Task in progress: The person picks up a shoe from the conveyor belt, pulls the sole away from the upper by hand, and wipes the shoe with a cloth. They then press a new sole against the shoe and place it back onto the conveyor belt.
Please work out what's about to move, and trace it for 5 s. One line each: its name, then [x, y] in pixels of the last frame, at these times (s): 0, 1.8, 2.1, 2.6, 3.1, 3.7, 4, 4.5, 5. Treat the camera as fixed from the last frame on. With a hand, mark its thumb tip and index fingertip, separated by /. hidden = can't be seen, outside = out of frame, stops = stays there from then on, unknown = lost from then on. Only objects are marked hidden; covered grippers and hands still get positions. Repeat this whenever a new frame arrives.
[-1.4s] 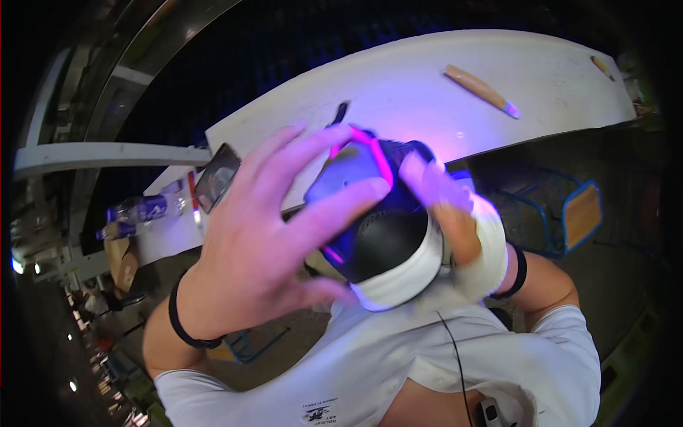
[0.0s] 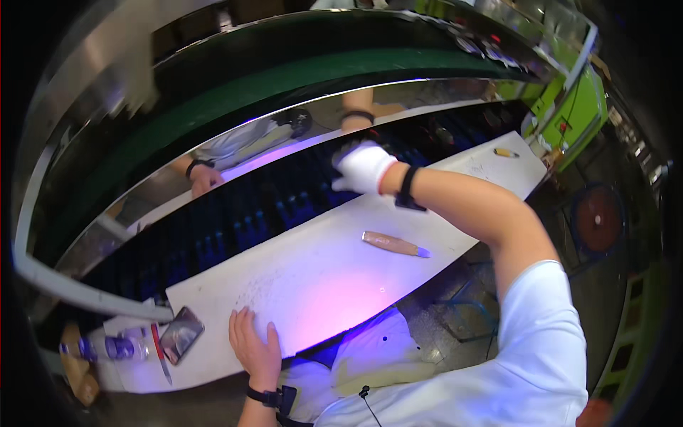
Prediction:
black and pink shoe upper on a last: hidden [296, 326] [258, 317] [317, 346] [319, 370] [307, 373] [291, 375] [281, 379] [271, 377]
white and black shoe sole: hidden [478, 143] [389, 281] [342, 376] [348, 401] [336, 416] [316, 414] [306, 411] [291, 392]
left hand: [267, 329]/[251, 315] [331, 376]/[338, 361] [270, 323]/[244, 302] [323, 369]/[303, 369] [354, 416]/[315, 408] outside/[304, 405] outside/[284, 401] outside/[267, 417] [286, 406]/[236, 367]
right hand: [340, 186]/[349, 172] [567, 195]/[555, 167] [434, 257]/[417, 234] [360, 375]/[368, 350] [355, 410]/[375, 381] [338, 418]/[346, 391] [321, 394]/[326, 378] [312, 384]/[322, 358] [300, 370]/[297, 363]

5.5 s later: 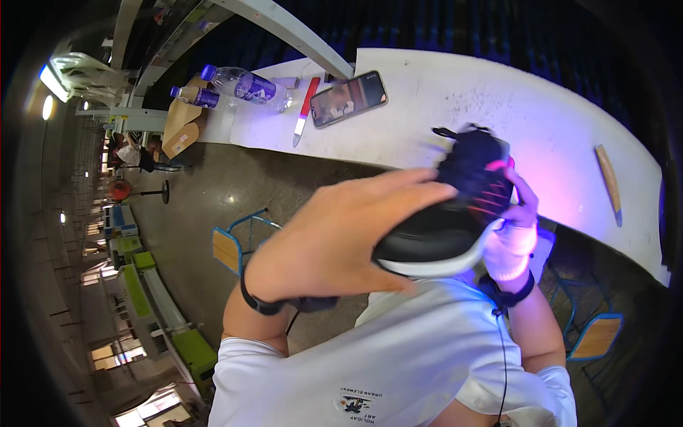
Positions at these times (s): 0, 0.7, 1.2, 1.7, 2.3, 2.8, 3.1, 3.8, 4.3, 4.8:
black and pink shoe upper on a last: [459, 197] [531, 215] [540, 211] [556, 218] [556, 193] [577, 187] [565, 175] [590, 141] [582, 251] [470, 216]
white and black shoe sole: [448, 264] [521, 262] [526, 287] [548, 280] [555, 230] [621, 216] [620, 201] [617, 154] [605, 290] [474, 257]
left hand: [420, 273]/[447, 181] [507, 246]/[502, 217] [531, 290]/[525, 277] [543, 284]/[543, 254] [530, 223]/[548, 194] [569, 247]/[604, 147] [539, 230]/[532, 127] [578, 194]/[562, 108] [547, 286]/[596, 233] [458, 287]/[445, 202]
right hand: [471, 221]/[498, 208] [555, 324]/[587, 259] [522, 331]/[587, 251] [560, 327]/[607, 276] [571, 255]/[593, 223] [643, 242]/[610, 115] [649, 192]/[607, 117] [640, 129]/[599, 88] [612, 303]/[609, 235] [463, 259]/[512, 176]

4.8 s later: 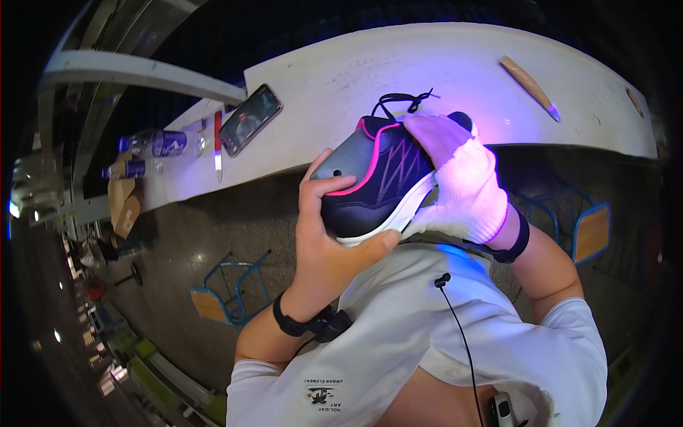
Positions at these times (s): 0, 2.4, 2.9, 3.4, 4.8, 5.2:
black and pink shoe upper on a last: hidden hidden hidden outside [373, 47] [399, 96]
white and black shoe sole: hidden hidden hidden hidden [526, 88] [468, 154]
left hand: [400, 245]/[354, 174] [372, 120]/[349, 97] [374, 118]/[354, 97] [381, 112]/[347, 74] [403, 68]/[343, 23] [426, 131]/[387, 116]

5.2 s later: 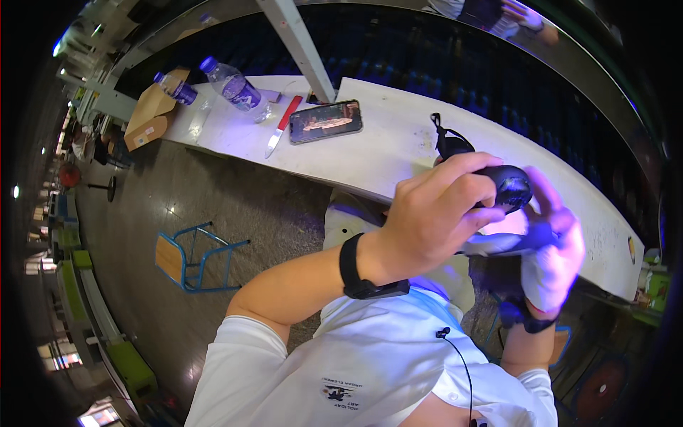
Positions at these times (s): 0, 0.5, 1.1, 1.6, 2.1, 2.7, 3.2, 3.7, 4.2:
black and pink shoe upper on a last: [493, 184] [473, 212] [467, 223] [427, 209] [399, 219] [378, 218] [490, 217] [478, 215] [495, 223]
white and black shoe sole: [510, 241] [473, 266] [463, 282] [418, 261] [395, 261] [388, 245] [496, 250] [480, 261] [492, 268]
left hand: [493, 213]/[484, 193] [466, 300]/[437, 253] [458, 287]/[453, 237] [427, 280]/[418, 221] [375, 276]/[361, 238] [370, 256]/[344, 191] [450, 267]/[478, 221] [487, 274]/[471, 248] [494, 283]/[485, 255]
right hand: [545, 249]/[546, 232] [469, 276]/[501, 258] [442, 293]/[478, 257] [415, 257]/[443, 237] [420, 231]/[434, 220] [396, 232]/[407, 224] [512, 292]/[544, 214] [502, 296]/[526, 228] [502, 302]/[533, 251]

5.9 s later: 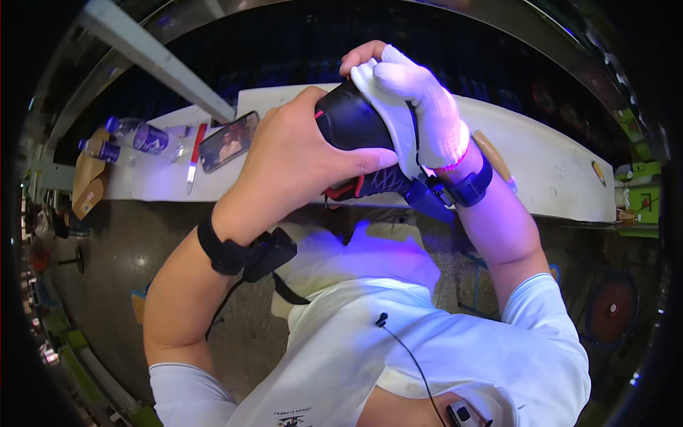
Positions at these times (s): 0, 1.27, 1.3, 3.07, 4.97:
black and pink shoe upper on a last: [354, 133] [355, 195] [365, 195] hidden hidden
white and black shoe sole: [395, 117] [376, 228] [383, 229] hidden hidden
left hand: [380, 163]/[346, 115] [334, 237]/[320, 197] [339, 244]/[316, 184] [351, 171]/[344, 153] [399, 187]/[410, 173]
right hand: [379, 73]/[347, 70] [406, 214]/[400, 178] [415, 208]/[412, 178] [470, 6]/outside [646, 213]/[645, 197]

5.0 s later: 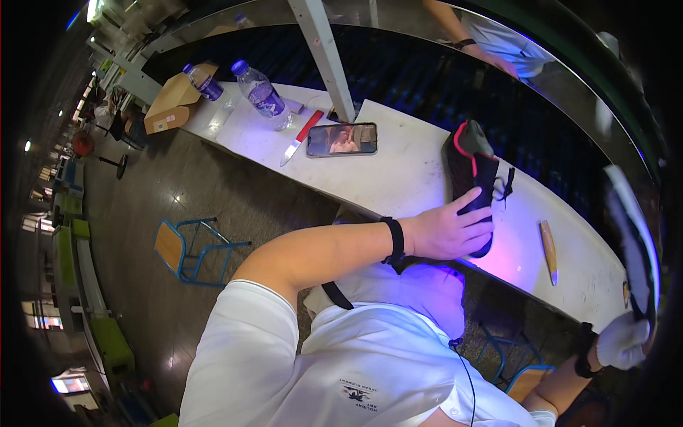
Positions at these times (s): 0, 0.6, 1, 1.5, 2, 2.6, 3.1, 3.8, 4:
black and pink shoe upper on a last: [471, 187] [504, 210] [491, 245] [470, 264] [450, 251] [408, 249] [386, 244] [492, 264] [485, 264]
white and black shoe sole: [635, 240] [544, 276] [492, 282] [458, 316] [438, 294] [400, 289] [387, 273] [483, 301] [476, 310]
left hand: [471, 242]/[484, 234] [513, 226]/[501, 184] [469, 293]/[469, 273] [443, 335]/[431, 307] [433, 286]/[447, 260] [387, 302]/[388, 267] [375, 280]/[358, 223] [453, 301]/[464, 273] [480, 319]/[475, 297]

